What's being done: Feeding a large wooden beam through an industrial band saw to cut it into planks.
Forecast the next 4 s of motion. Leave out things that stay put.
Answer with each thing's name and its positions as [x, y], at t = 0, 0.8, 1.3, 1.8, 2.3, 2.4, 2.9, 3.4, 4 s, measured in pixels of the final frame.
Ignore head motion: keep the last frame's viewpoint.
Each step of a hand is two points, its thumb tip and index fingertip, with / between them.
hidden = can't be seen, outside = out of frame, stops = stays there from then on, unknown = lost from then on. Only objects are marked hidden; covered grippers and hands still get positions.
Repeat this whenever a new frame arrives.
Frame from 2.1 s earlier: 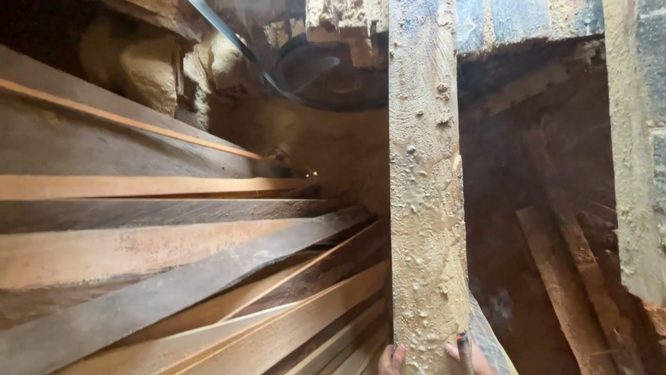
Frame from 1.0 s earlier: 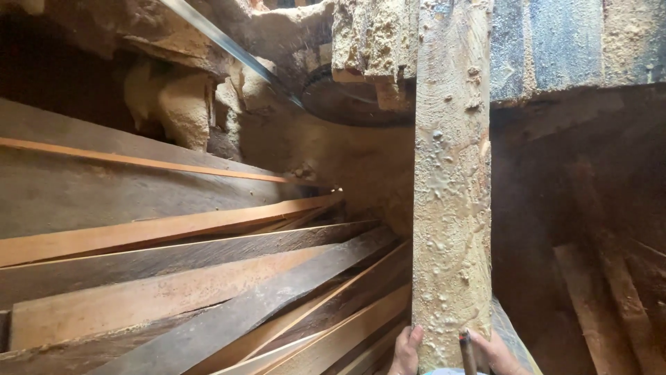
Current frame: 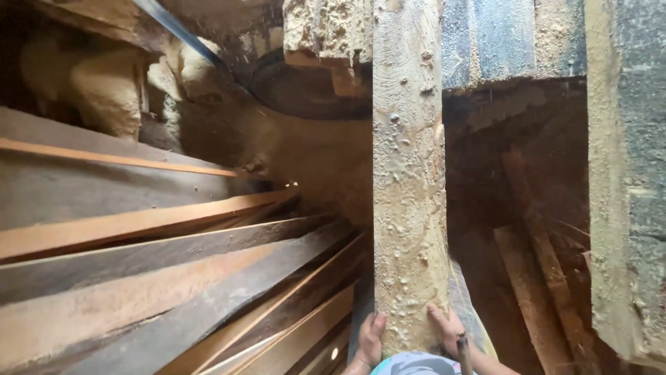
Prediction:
sawdust-covered wooden beam: [410, 177] [407, 126] [407, 95] [409, 64] [406, 62] [408, 64] [404, 42] [406, 46] outside
left hand: [383, 315]/[374, 313] [382, 253]/[386, 258] [382, 207]/[390, 214] [384, 165]/[392, 171] [382, 125]/[392, 133] [383, 123]/[393, 130] [378, 172]/[372, 152] [375, 150]/[371, 134] [368, 105]/[370, 80]
right hand: [431, 306]/[425, 307] [429, 242]/[425, 238] [429, 202]/[428, 200] [430, 151]/[427, 153] [427, 120]/[423, 127] [428, 120]/[424, 126] [431, 153]/[442, 132] [432, 130]/[438, 119] [432, 76]/[436, 63]

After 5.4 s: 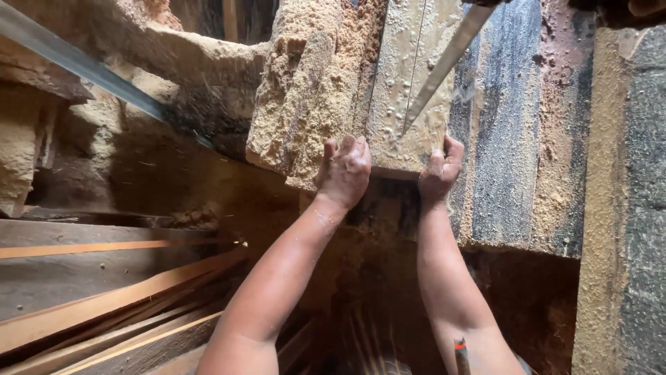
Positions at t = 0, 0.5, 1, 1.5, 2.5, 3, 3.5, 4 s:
sawdust-covered wooden beam: [414, 89] [413, 70] [424, 75] [445, 55] [449, 208] [469, 193] [489, 177] [508, 163]
left hand: [355, 163]/[358, 160] [362, 134]/[363, 135] [372, 117]/[374, 111] [369, 114]/[371, 102] [357, 125]/[367, 115] [369, 114]/[372, 103] [367, 116]/[372, 99] [374, 115]/[376, 98]
right hand: [436, 148]/[439, 135] [440, 120]/[445, 103] [453, 116]/[450, 110] [460, 104]/[463, 80] outside/[479, 371] unknown

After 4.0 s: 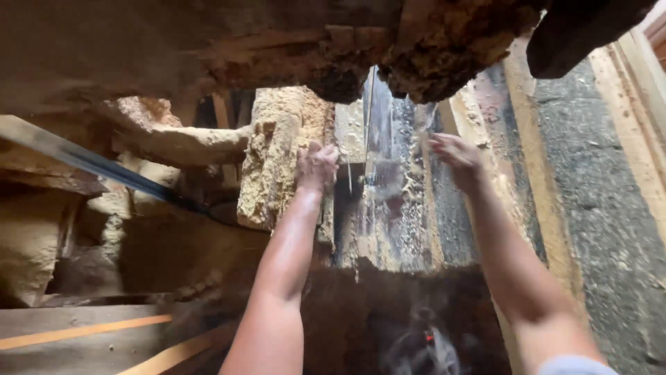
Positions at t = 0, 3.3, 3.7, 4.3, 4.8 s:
narrow pale wooden plank: [351, 130] outside outside outside outside
left hand: [336, 167]/[336, 154] outside outside outside outside

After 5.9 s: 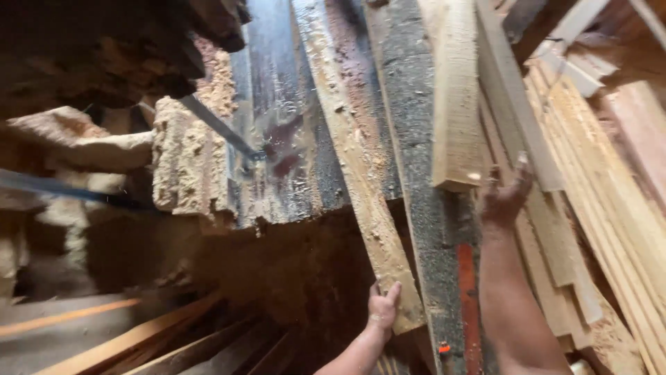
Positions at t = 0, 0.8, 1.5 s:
sawdust-covered wooden beam: [354, 167] [278, 318] outside
narrow pale wooden plank: [456, 94] [415, 217] hidden
left hand: [398, 283]/[386, 279] outside outside
right hand: [495, 165]/[520, 155] outside outside

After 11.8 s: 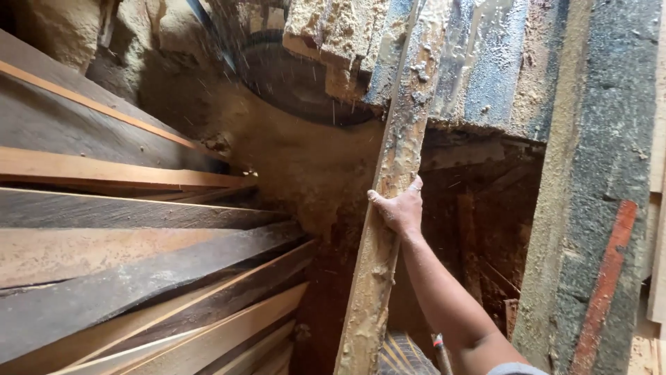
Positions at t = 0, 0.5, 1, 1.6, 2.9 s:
sawdust-covered wooden beam: [393, 187] [382, 233] [356, 366] [368, 319] [390, 223]
right hand: [370, 192]/[413, 175] [371, 176]/[417, 158] outside outside/[385, 374] [354, 299]/[408, 269]

